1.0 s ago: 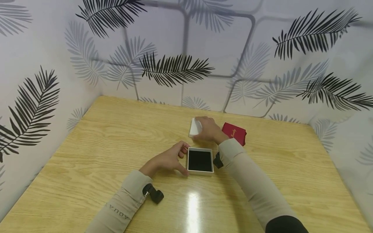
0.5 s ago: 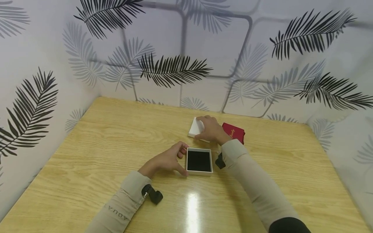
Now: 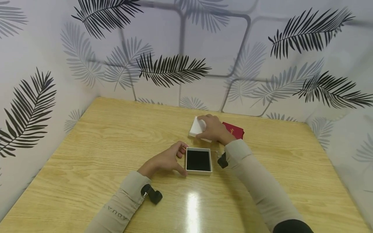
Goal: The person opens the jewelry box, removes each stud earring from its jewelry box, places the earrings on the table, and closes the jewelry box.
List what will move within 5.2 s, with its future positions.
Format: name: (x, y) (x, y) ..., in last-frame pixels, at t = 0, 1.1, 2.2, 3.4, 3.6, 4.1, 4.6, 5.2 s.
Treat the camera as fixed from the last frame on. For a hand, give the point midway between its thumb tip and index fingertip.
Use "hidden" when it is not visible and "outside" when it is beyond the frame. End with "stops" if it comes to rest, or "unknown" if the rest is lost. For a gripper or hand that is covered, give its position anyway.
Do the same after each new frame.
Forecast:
white jewelry box lid: (200, 129) (199, 131) (199, 136) (199, 149) (198, 151) (198, 154) stops
right hand: (197, 126) (196, 130) (195, 135) (194, 148) (193, 150) (192, 152) stops

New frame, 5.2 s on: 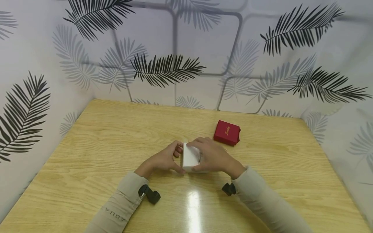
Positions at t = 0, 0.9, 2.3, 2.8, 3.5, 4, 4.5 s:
right hand: (190, 154) (189, 156) (189, 157) (189, 158) (189, 158) (199, 157) (199, 158)

